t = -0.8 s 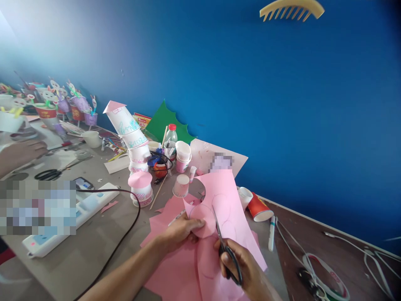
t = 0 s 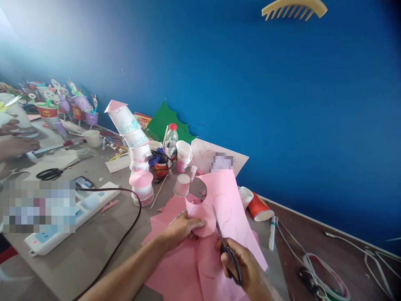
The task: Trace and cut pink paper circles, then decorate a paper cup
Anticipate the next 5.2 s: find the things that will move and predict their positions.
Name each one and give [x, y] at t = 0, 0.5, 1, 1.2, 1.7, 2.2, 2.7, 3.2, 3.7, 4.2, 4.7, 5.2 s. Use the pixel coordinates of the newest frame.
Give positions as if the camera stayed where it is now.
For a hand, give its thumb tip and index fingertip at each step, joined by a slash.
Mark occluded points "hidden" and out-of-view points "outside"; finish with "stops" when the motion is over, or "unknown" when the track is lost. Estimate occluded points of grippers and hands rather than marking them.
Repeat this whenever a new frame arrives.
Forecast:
pink paper sheet with traced circles: [227, 227] [227, 227] [227, 227] [227, 227] [227, 229] [226, 230] [224, 232] [221, 233] [221, 235] [221, 236] [217, 245] [217, 250]
left hand: [205, 222]/[200, 223] [202, 224]/[195, 224] [203, 224]/[196, 223] [203, 224]/[196, 224] [203, 224]/[196, 225] [202, 224]/[196, 223] [201, 223]/[194, 223] [201, 224]/[195, 223] [202, 226]/[197, 225] [202, 227]/[196, 225] [198, 227]/[190, 227] [206, 217]/[212, 214]

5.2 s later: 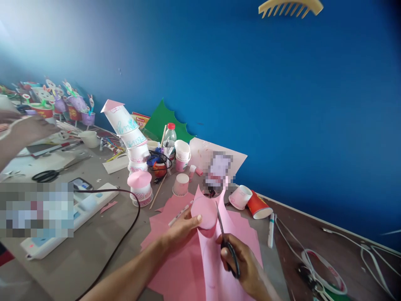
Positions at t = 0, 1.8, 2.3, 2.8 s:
pink paper sheet with traced circles: [216, 249] [208, 252] stops
left hand: [205, 216]/[212, 213] [210, 217]/[196, 226] [209, 224]/[203, 227] [208, 224]/[203, 229]
right hand: [220, 244]/[217, 250] [209, 249]/[210, 248] stops

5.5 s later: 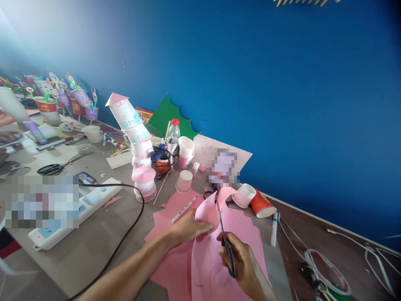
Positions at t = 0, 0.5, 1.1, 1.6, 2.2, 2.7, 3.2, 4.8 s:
black-handled scissors: [224, 237] [231, 235] [239, 229] [243, 230] [228, 242] [226, 239] [226, 239] [239, 230]
pink paper circle: hidden hidden [216, 236] [219, 228] [209, 215] [210, 217] [209, 217] [216, 232]
right hand: [217, 245]/[218, 246] [225, 240]/[223, 237] [226, 236]/[232, 222] [232, 230]/[236, 224] [220, 243]/[217, 240] [221, 242]/[215, 239] [219, 243]/[213, 241] [226, 235]/[231, 222]

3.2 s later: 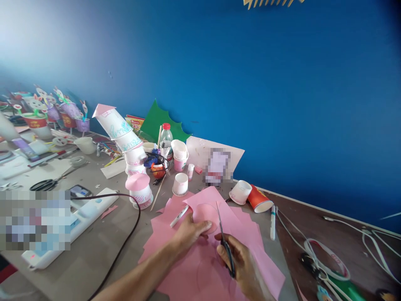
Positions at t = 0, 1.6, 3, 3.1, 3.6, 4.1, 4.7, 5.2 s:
black-handled scissors: [224, 238] [236, 228] [218, 242] [219, 241] [219, 237] [219, 237] [219, 238] [219, 241]
pink paper circle: [206, 218] [214, 232] [201, 213] [202, 214] [203, 216] [203, 217] [202, 215] [200, 213]
right hand: [217, 243]/[213, 242] [223, 234]/[229, 221] [211, 245]/[210, 246] [213, 243]/[210, 245] [213, 239]/[209, 241] [214, 239]/[210, 244] [213, 240]/[210, 244] [212, 245]/[211, 247]

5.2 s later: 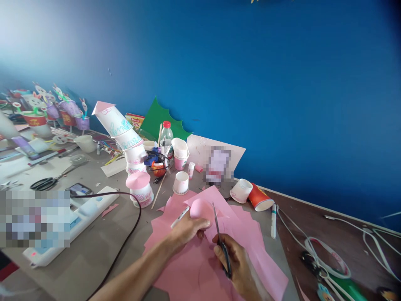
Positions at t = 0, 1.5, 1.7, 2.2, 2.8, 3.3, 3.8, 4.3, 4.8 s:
black-handled scissors: [219, 239] [229, 235] [230, 227] [226, 229] [228, 233] [228, 233] [228, 233] [228, 233] [226, 229]
pink paper circle: [201, 212] [198, 211] [198, 211] [202, 208] [221, 231] [225, 232] [224, 229] [217, 220] [206, 207]
left hand: [207, 223]/[201, 230] [203, 220]/[197, 225] [205, 219]/[201, 223] [209, 212]/[203, 212] [228, 242]/[221, 235] [212, 234]/[224, 225] [210, 228]/[219, 224] [219, 220]/[212, 228] [206, 209]/[202, 214]
right hand: [213, 243]/[211, 246] [220, 237]/[221, 235] [223, 235]/[228, 224] [230, 238]/[229, 222] [227, 231]/[224, 218] [228, 230]/[229, 219] [231, 228]/[231, 218] [233, 228]/[232, 218] [227, 239]/[227, 232]

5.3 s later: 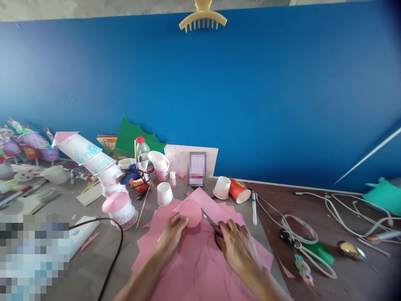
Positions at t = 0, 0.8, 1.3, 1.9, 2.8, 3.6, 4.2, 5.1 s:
black-handled scissors: [217, 229] [212, 232] [208, 245] [203, 246] [203, 245] [203, 244] [204, 243] [213, 225]
pink paper circle: [190, 213] [185, 211] [182, 208] [183, 209] [185, 210] [186, 211] stops
left hand: [190, 217]/[191, 220] [187, 214]/[181, 221] [184, 212]/[182, 217] [184, 213]/[183, 219] [186, 214]/[184, 218] [186, 214]/[186, 218] [186, 214]/[186, 218] [189, 216]/[188, 223]
right hand: [226, 236]/[218, 229] [211, 241]/[206, 236] [207, 257]/[210, 259] [202, 256]/[206, 260] [201, 256]/[202, 256] [200, 255]/[201, 254] [203, 254]/[199, 251] [220, 236]/[216, 231]

